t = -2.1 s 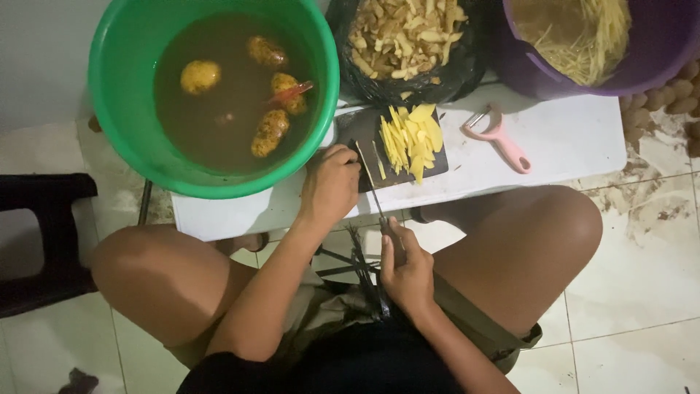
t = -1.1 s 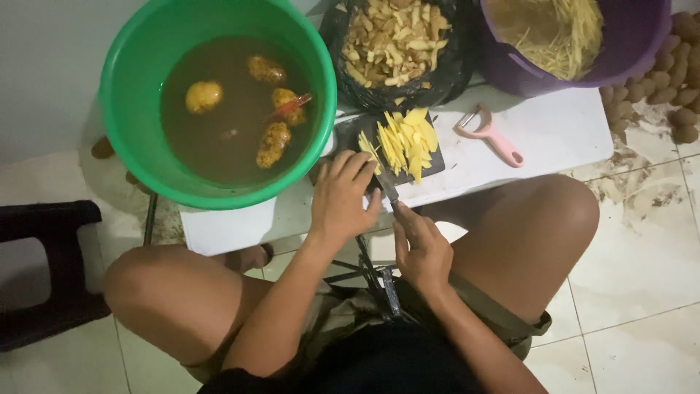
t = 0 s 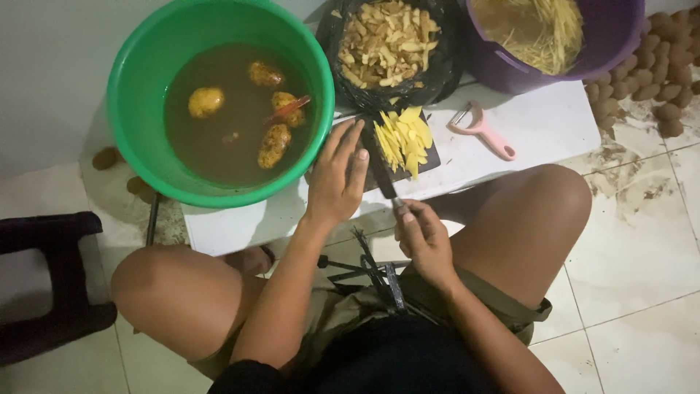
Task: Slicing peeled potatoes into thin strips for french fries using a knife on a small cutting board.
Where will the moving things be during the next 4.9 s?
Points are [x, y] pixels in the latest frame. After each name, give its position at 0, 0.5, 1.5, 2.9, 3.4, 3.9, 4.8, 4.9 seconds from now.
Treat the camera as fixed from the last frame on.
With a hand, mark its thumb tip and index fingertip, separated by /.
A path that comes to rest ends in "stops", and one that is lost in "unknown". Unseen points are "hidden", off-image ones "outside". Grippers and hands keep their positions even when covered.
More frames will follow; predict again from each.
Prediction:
kitchen knife with dark blade: [388, 188] [390, 190] [446, 174] [387, 192] [385, 193] [378, 200] stops
left hand: [363, 154]/[365, 122] [361, 153]/[359, 127] [395, 150]/[392, 132] [351, 171]/[357, 165] [356, 179]/[358, 166] [357, 182]/[358, 166] [352, 171]/[355, 169] [352, 171]/[356, 169]
right hand: [408, 216]/[399, 202] [403, 221]/[402, 204] [455, 216]/[456, 194] [405, 220]/[402, 203] [401, 226]/[401, 208] [391, 235]/[392, 210] stops

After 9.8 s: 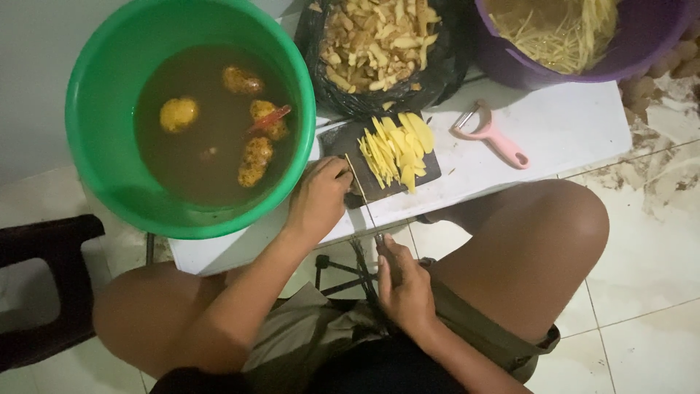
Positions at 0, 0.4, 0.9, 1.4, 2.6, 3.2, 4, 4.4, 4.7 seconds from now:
kitchen knife with dark blade: [372, 219] [370, 215] [376, 219] [392, 212] [416, 202] [685, 198] [390, 208] [372, 218] [371, 222]
left hand: [339, 187]/[349, 178] [339, 188]/[348, 183] [342, 187]/[350, 183] [365, 189]/[365, 174] [370, 195]/[373, 169] [352, 215]/[348, 198] [347, 196]/[351, 188] [344, 193]/[348, 192] [341, 194]/[347, 189]
right hand: [384, 262]/[387, 238] [382, 257]/[385, 236] [390, 264]/[395, 243] [402, 257]/[406, 239] [423, 249]/[421, 223] [608, 282]/[633, 295] [403, 238]/[393, 249] [377, 245]/[387, 254] [372, 247]/[384, 252]

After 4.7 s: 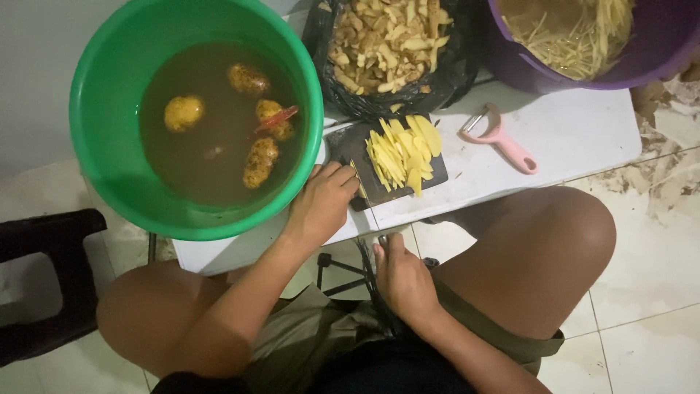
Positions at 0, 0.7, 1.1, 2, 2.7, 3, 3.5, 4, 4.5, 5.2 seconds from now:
left hand: [347, 193]/[353, 188] [351, 192]/[355, 188] [352, 190]/[355, 186] [362, 191]/[358, 190] [355, 192]/[359, 187] stops
right hand: [377, 248]/[388, 253] [376, 247]/[385, 254] [375, 245]/[385, 256] [391, 248]/[403, 257] [382, 250]/[394, 260] [381, 250]/[394, 260] [379, 243]/[392, 256] [388, 251]/[399, 260] [380, 250]/[393, 260] [390, 251]/[401, 260]

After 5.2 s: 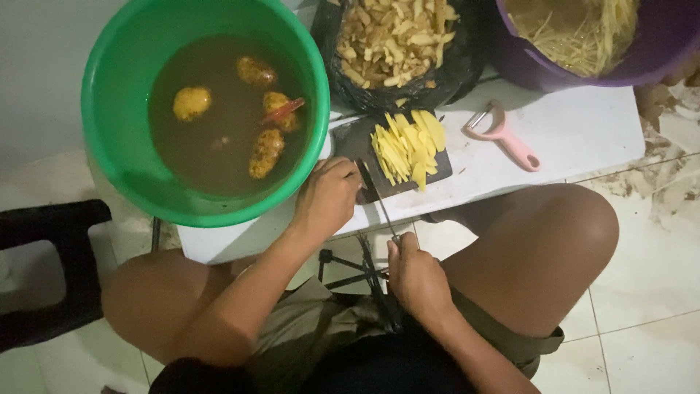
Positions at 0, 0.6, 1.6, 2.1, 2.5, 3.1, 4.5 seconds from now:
kitchen knife with dark blade: [388, 218] [381, 218] [383, 219] [380, 219] [385, 221] [381, 220] [406, 210]
yellow potato slice: [360, 174] [360, 173] [362, 171] [360, 173] [360, 173] [360, 173] [377, 161]
left hand: [358, 184]/[359, 182] [357, 185]/[359, 180] [358, 181]/[356, 177] [360, 185]/[358, 186] [357, 184]/[356, 187] [350, 185]/[353, 185] [393, 225]/[381, 181]
right hand: [392, 246]/[403, 255] [385, 245]/[396, 255] [387, 248]/[398, 256] [382, 246]/[393, 256] [390, 248]/[400, 257] [386, 246]/[397, 255] [409, 235]/[419, 218]

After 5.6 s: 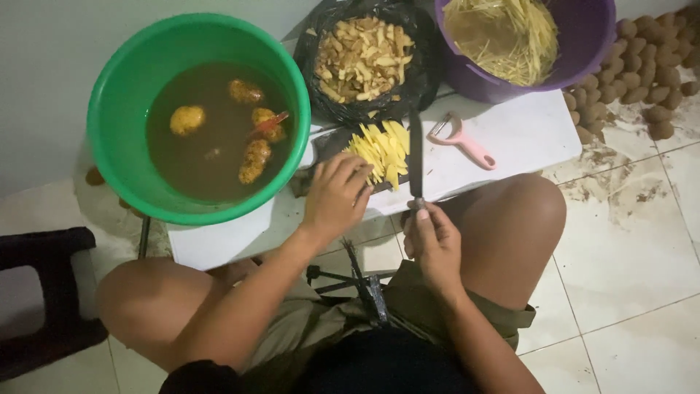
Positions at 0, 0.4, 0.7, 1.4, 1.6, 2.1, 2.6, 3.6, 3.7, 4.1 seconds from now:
kitchen knife with dark blade: [417, 186] [417, 189] [416, 190] [414, 190] [413, 191] [396, 197] [373, 212] [372, 211] [367, 216] [365, 217]
small potato piece: hidden hidden hidden hidden hidden [353, 181] [348, 180] [339, 178] [338, 173] hidden
left hand: [372, 186]/[372, 168] [385, 186]/[391, 171] [388, 183]/[396, 167] [391, 186]/[400, 171] [388, 186]/[398, 172] [348, 187]/[350, 184] [339, 183]/[344, 184] [335, 183]/[332, 165] [339, 179]/[335, 169] [343, 178]/[344, 177]
right hand: [425, 212]/[410, 205] [426, 214]/[410, 208] [426, 216]/[410, 207] [422, 216]/[407, 209] [420, 216]/[406, 210] [405, 225]/[395, 220] [386, 236]/[391, 228] [387, 238]/[377, 249] [384, 241]/[375, 253] [377, 242]/[369, 250]

